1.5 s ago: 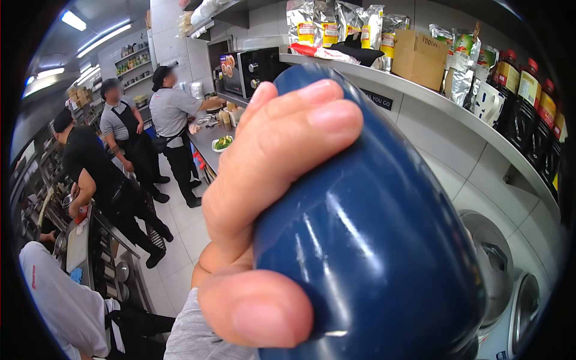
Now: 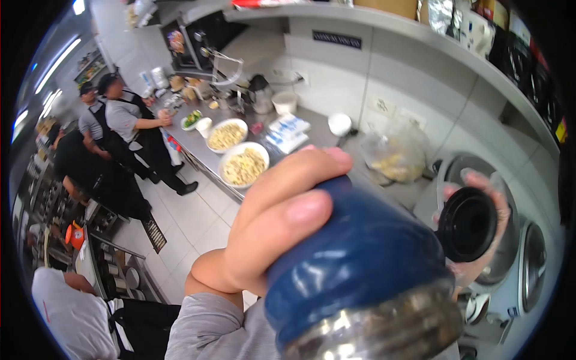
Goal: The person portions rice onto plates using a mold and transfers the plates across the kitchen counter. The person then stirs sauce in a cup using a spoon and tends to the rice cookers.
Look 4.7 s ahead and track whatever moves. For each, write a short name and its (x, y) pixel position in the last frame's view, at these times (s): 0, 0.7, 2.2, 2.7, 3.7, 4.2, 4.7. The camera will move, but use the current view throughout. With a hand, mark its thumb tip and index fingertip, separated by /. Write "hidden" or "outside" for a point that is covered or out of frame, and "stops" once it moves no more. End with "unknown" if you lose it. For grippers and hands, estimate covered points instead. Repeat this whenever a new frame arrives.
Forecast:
blue water bottle: (360, 265) (326, 127) (319, 106) stops
black bottle cap: (467, 224) (336, 116) (320, 88) stops
left hand: (345, 238)/(350, 191) (330, 141)/(322, 112) outside outside outside (294, 287)/(302, 279) (300, 263)/(303, 258)
right hand: (443, 260)/(491, 183) (353, 152)/(394, 121) outside outside outside (365, 335)/(368, 330) (371, 260)/(372, 257)

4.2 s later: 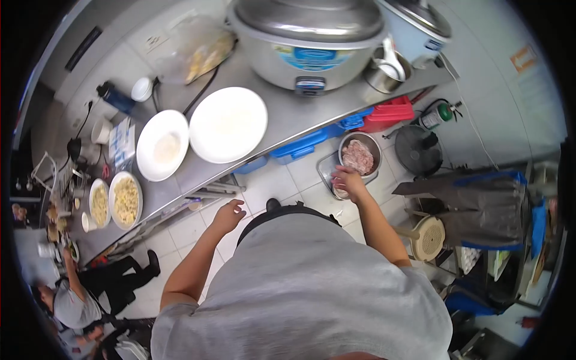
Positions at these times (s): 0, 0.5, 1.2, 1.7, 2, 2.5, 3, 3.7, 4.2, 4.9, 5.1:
white plate with rice: (163, 145) (163, 145) (177, 174) (256, 300) (275, 338) outside outside outside outside outside outside
white plate with rice: (229, 124) (225, 127) (239, 123) (201, 211) (212, 268) (174, 309) outside outside outside stops
left hand: (246, 214)/(243, 203) (222, 197)/(221, 191) (199, 193)/(196, 193) (287, 295)/(279, 296) (300, 326)/(295, 327) outside outside outside outside outside (251, 359)/(260, 359)
right hand: (337, 174)/(335, 169) (259, 127)/(260, 125) (275, 122)/(267, 123) (234, 185)/(224, 189) (230, 238)/(222, 241) (173, 284)/(173, 285) (185, 351)/(187, 351) outside outside outside (212, 339)/(212, 337)

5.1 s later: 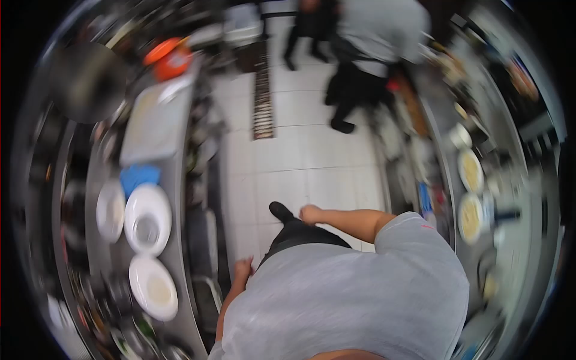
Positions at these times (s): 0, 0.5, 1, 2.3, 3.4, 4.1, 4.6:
clear plastic cup of dark sauce: hidden (482, 151) (482, 151) (498, 184) (516, 290) (518, 288) (533, 294)
metal spoon: hidden hidden (507, 174) hidden (512, 292) (514, 294) (520, 293)
left hand: (254, 257)/(250, 266) (277, 231)/(261, 231) (443, 233)/(449, 218) (496, 190)/(501, 176) (503, 290)/(521, 279) (504, 286)/(520, 277) (515, 301)/(535, 273)
right hand: (302, 220)/(303, 220) (382, 282)/(381, 286) (434, 297)/(433, 294) (490, 241)/(488, 238) (507, 297)/(511, 295) (512, 297)/(513, 294) (530, 296)/(530, 291)

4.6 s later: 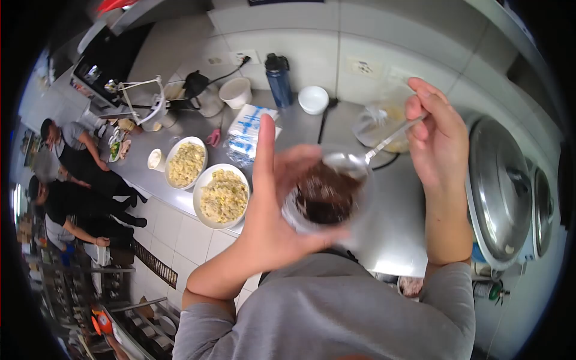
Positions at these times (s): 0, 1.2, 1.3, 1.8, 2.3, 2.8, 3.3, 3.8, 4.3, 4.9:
clear plastic cup of dark sauce: (326, 192) (293, 194) (292, 174) (287, 129) (289, 122) (291, 124) stops
metal spoon: (385, 142) (333, 168) (318, 168) (297, 112) (304, 106) (303, 106) (300, 110) stops
black power cord: (322, 126) (322, 126) (322, 126) (322, 126) (318, 168) (358, 210) (334, 202) stops
left hand: (347, 234)/(262, 118) (318, 222)/(258, 140) (314, 197)/(258, 136) (301, 137)/(267, 119) (299, 144)/(271, 129) (300, 152)/(275, 137) (263, 241)/(263, 234) unknown
right hand: (429, 92)/(410, 82) (361, 127)/(353, 113) (329, 146)/(324, 130) (337, 167)/(338, 151) (322, 118)/(327, 117) (358, 160)/(360, 152) (314, 207)/(315, 189) (282, 237)/(281, 226) (74, 232)/(65, 180) (114, 174)/(82, 166)

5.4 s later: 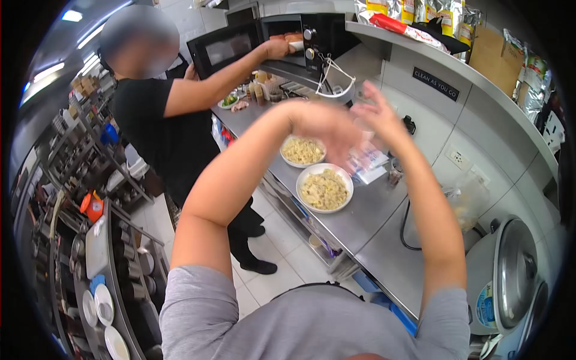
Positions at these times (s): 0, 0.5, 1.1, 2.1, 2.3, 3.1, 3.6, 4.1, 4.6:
left hand: (353, 141)/(359, 146) (282, 164)/(286, 129) (289, 303)/(286, 304) (108, 282)/(74, 266) (344, 285)/(330, 276) (306, 345)/(297, 349) (318, 330)/(308, 331) (311, 336)/(303, 338) (276, 339)/(271, 341)
right hand: (358, 107)/(360, 82) (278, 125)/(284, 81) (336, 251)/(331, 229) (339, 256)/(336, 255) stops

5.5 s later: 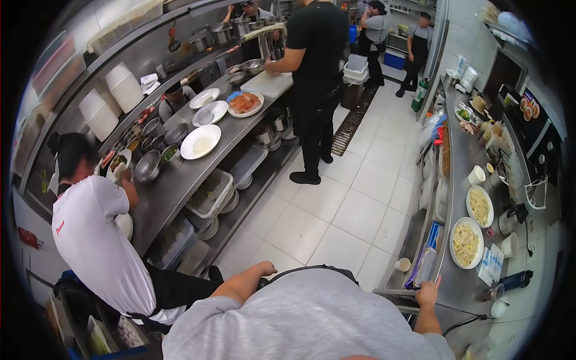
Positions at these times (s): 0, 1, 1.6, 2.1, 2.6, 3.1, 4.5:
clear plastic cup of dark sauce: (494, 292) (494, 292) (494, 292) (494, 292) (484, 296) (452, 287) (454, 285)
metal spoon: (501, 301) (501, 301) hidden hidden (481, 303) (476, 289) (467, 308)
left hand: (278, 272)/(272, 272) (285, 273)/(281, 272) (313, 269)/(308, 266) (346, 290)/(343, 283) (419, 293)/(423, 275) (457, 311)/(475, 275) (469, 302)/(491, 275)
right hand: (421, 290)/(420, 288) (421, 290)/(422, 288) (400, 301)/(402, 293) (491, 315)/(504, 314) (489, 309)/(491, 309) (490, 321)/(501, 306) (485, 340)/(493, 335)

